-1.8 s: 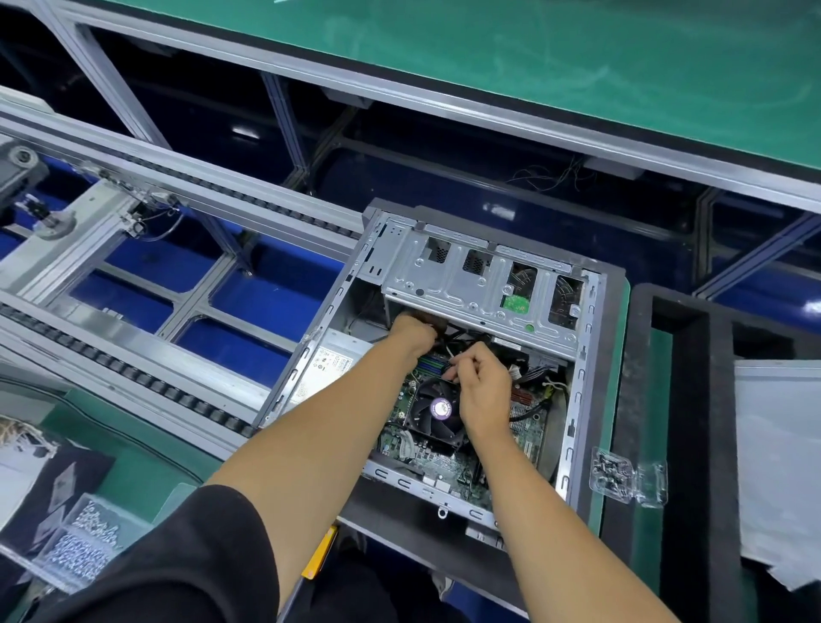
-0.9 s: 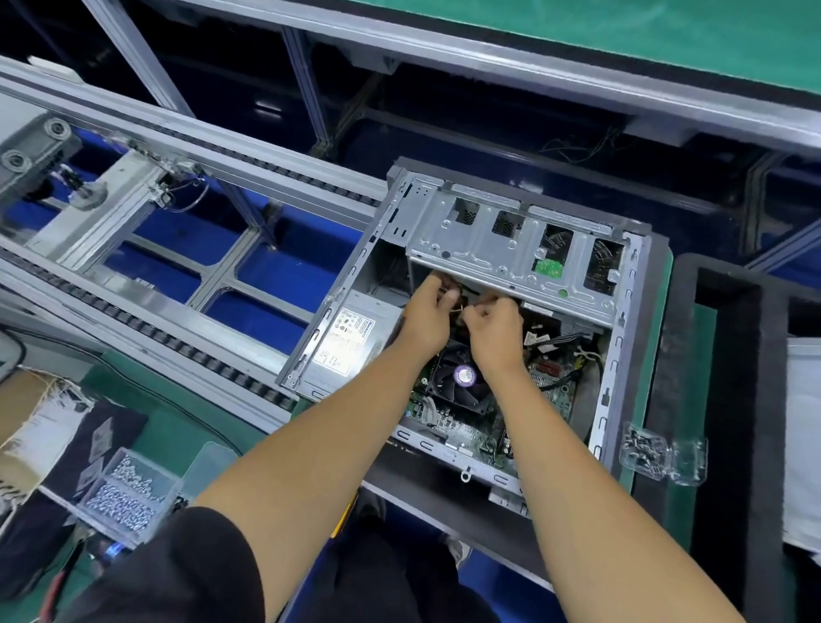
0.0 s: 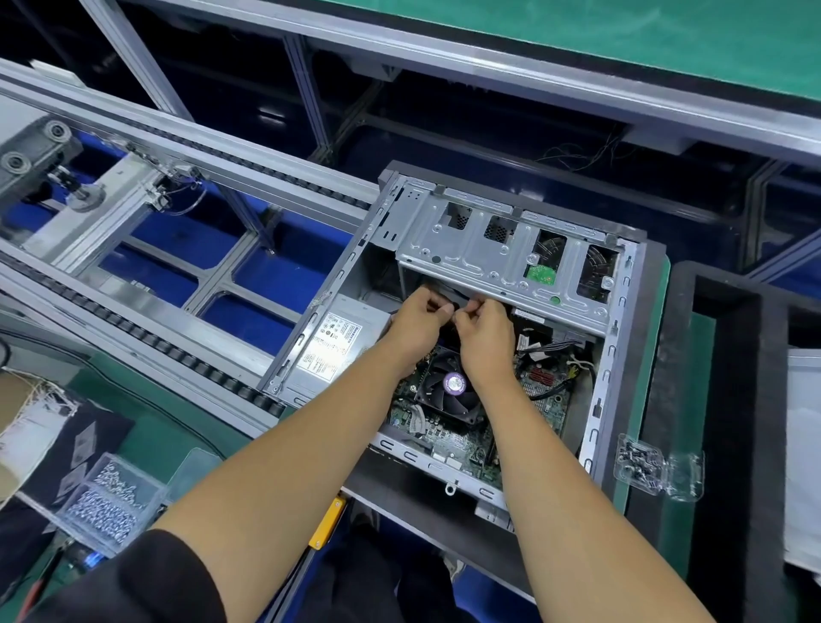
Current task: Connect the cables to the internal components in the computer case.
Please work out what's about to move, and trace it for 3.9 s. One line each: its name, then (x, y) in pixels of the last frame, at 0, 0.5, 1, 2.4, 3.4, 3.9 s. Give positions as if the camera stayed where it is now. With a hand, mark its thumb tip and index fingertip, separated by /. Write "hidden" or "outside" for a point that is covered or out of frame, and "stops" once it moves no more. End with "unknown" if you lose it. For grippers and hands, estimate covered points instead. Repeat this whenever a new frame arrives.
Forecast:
left hand: (447, 305)/(445, 310) (449, 305)/(449, 307) (450, 305)/(446, 306) (445, 313)/(450, 316) (432, 290)/(433, 296) (415, 278)/(427, 285)
right hand: (461, 312)/(465, 313) (463, 311)/(467, 313) (464, 314)/(466, 323) (457, 321)/(456, 326) (464, 315)/(458, 328) (466, 319)/(464, 330)

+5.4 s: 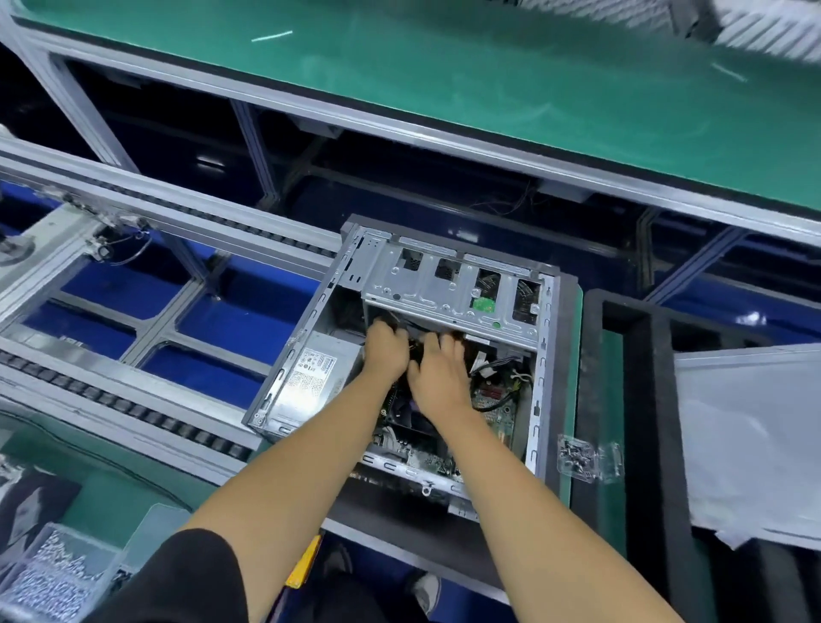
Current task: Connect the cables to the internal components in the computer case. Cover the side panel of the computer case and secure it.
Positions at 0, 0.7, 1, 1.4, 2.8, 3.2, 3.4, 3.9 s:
translucent white plastic bag: (734, 486) (734, 486) (737, 468) (721, 462) (769, 417) (593, 292) (475, 331) (434, 387)
small clear plastic screw box: (589, 459) (589, 459) (589, 459) (588, 469) (604, 504) stops
black and yellow cable bundle: (413, 344) (429, 356) (429, 356) (429, 356) (429, 356) (429, 356) hidden hidden
left hand: (398, 330)/(395, 334) (620, 379)/(625, 368) (686, 465)/(655, 440) (588, 464)/(603, 452) (674, 463)/(664, 462) (576, 299)/(538, 285) (430, 282)/(421, 274) (415, 392)/(431, 356)
right hand: (414, 363)/(423, 344) (670, 402)/(672, 398) (757, 463)/(773, 442) (735, 475)/(742, 449) outside (689, 279)/(656, 266) (554, 323)/(523, 270) (448, 392)/(455, 340)

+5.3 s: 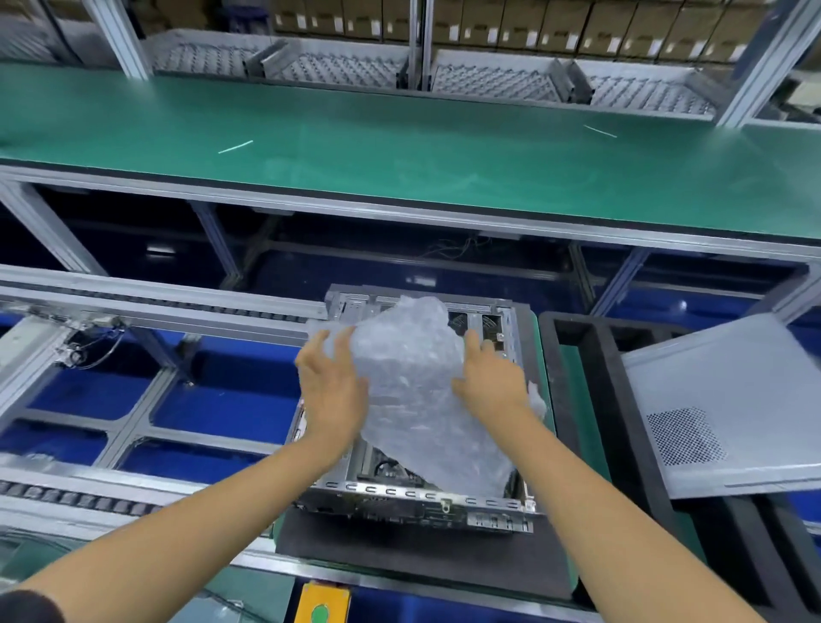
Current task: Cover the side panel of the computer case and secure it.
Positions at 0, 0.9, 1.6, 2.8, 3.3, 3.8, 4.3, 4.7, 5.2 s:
gray metal side panel: (725, 411) (725, 411) (725, 411) (680, 391) (643, 367) (475, 328) (397, 374) (412, 393) (413, 405)
translucent white plastic bag: (417, 392) (430, 428) (444, 433) (458, 427) (458, 427) (458, 427) hidden hidden hidden
left hand: (363, 376)/(354, 328) (412, 446)/(394, 363) (412, 436)/(377, 410) outside/(772, 357) (703, 318)/(682, 315) (414, 338)/(410, 344) (409, 473)/(403, 471) (445, 515)/(453, 517) (423, 539)/(435, 573)
right hand: (461, 376)/(474, 340) (449, 464)/(467, 404) (469, 465)/(451, 411) outside/(811, 370) (740, 386)/(728, 393) (600, 396)/(610, 394) (516, 482)/(492, 451) (488, 544)/(477, 488) (472, 547)/(469, 508)

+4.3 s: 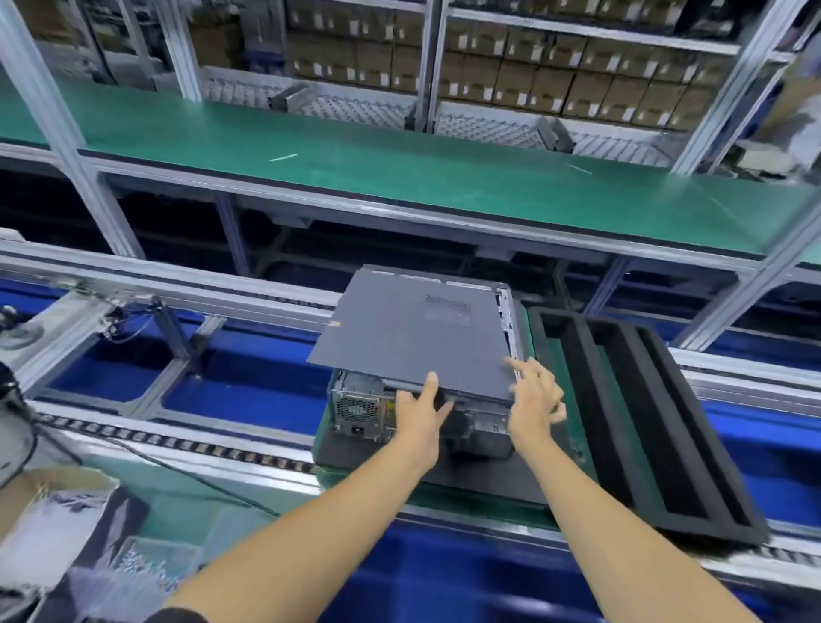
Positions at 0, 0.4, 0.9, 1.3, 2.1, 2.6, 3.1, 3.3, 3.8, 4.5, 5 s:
gray metal side panel: (417, 331) (428, 348) (430, 355) (432, 355) (434, 356) (432, 343) (433, 341) (432, 340) (439, 327) stops
left hand: (435, 379)/(429, 381) (460, 413)/(464, 420) (444, 424)/(451, 457) (388, 407)/(386, 366) (387, 423)/(386, 361) (394, 400)/(391, 342) (398, 404)/(386, 340) (397, 405)/(363, 326) (397, 383)/(387, 327) (558, 378)/(556, 372) (560, 408)/(559, 397)
right hand: (513, 389)/(496, 366) (491, 439)/(483, 400) (478, 443)/(477, 413) (473, 435)/(468, 387) (492, 442)/(470, 385) (476, 415)/(472, 363) (479, 419)/(485, 360) (481, 418)/(493, 364) (484, 399)/(498, 353) (592, 436)/(599, 421) (579, 456)/(572, 423)

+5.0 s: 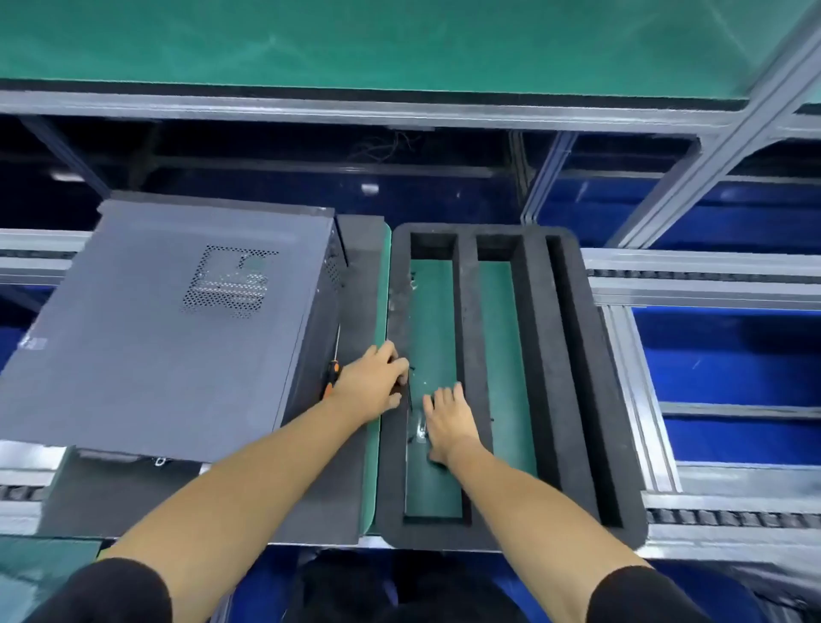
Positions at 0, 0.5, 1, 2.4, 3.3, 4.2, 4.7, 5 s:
small clear plastic screw box: (422, 430) (415, 408) (420, 363) (443, 374) (445, 380) (445, 380) (443, 387) (442, 391)
left hand: (397, 395)/(399, 378) (408, 366)/(407, 356) (403, 356)/(405, 345) (435, 384)/(429, 376) (438, 385)/(434, 377) (446, 377)/(444, 375) (380, 375)/(375, 376) (391, 385)/(401, 386)
right hand: (434, 442)/(434, 395) (424, 412)/(427, 376) (420, 384)/(416, 343) (471, 351)/(454, 328) (475, 350)/(460, 329) (476, 349)/(461, 329) (487, 343)/(452, 337) (460, 372)/(452, 342)

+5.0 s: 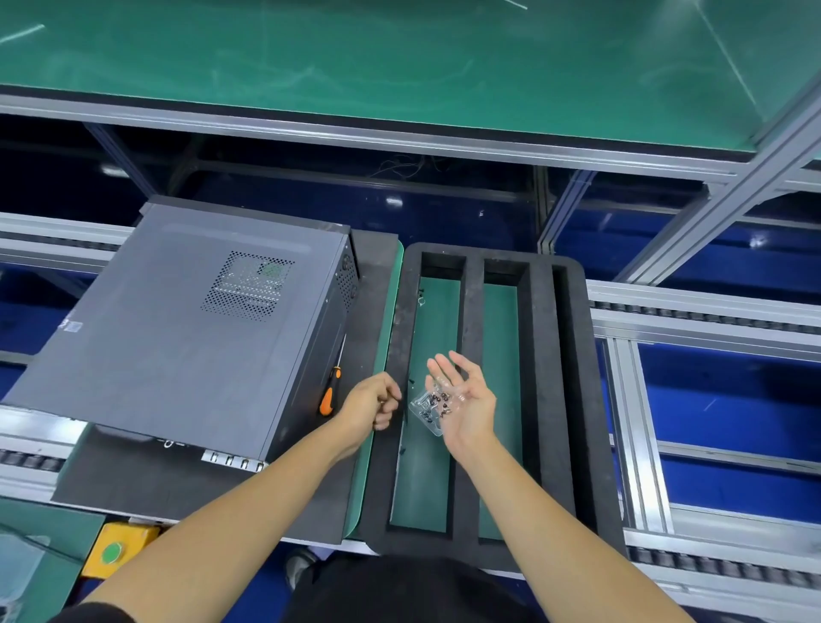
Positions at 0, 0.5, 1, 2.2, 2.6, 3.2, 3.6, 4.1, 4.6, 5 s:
small clear plastic screw box: (434, 406) (428, 419) (440, 437) hidden (419, 452) stops
orange-handled screwdriver: (333, 380) (333, 380) (333, 380) (314, 407) (287, 431) (226, 485) (101, 556) (97, 565) (133, 589) (177, 597)
left hand: (386, 396)/(396, 398) (427, 416)/(409, 424) (430, 427)/(426, 414) (310, 339)/(308, 357) (210, 364)/(215, 376) (139, 426)/(136, 439) (153, 466)/(163, 467) (146, 445)/(150, 461) (178, 464)/(184, 479) (232, 474)/(246, 484)
right hand: (452, 389)/(448, 361) (441, 415)/(435, 378) (440, 396)/(434, 386) (334, 406)/(325, 392) (315, 424)/(314, 419) (266, 511)/(257, 515) (169, 561)/(137, 574) (164, 563)/(145, 580) (191, 588)/(178, 605) (221, 601)/(214, 607)

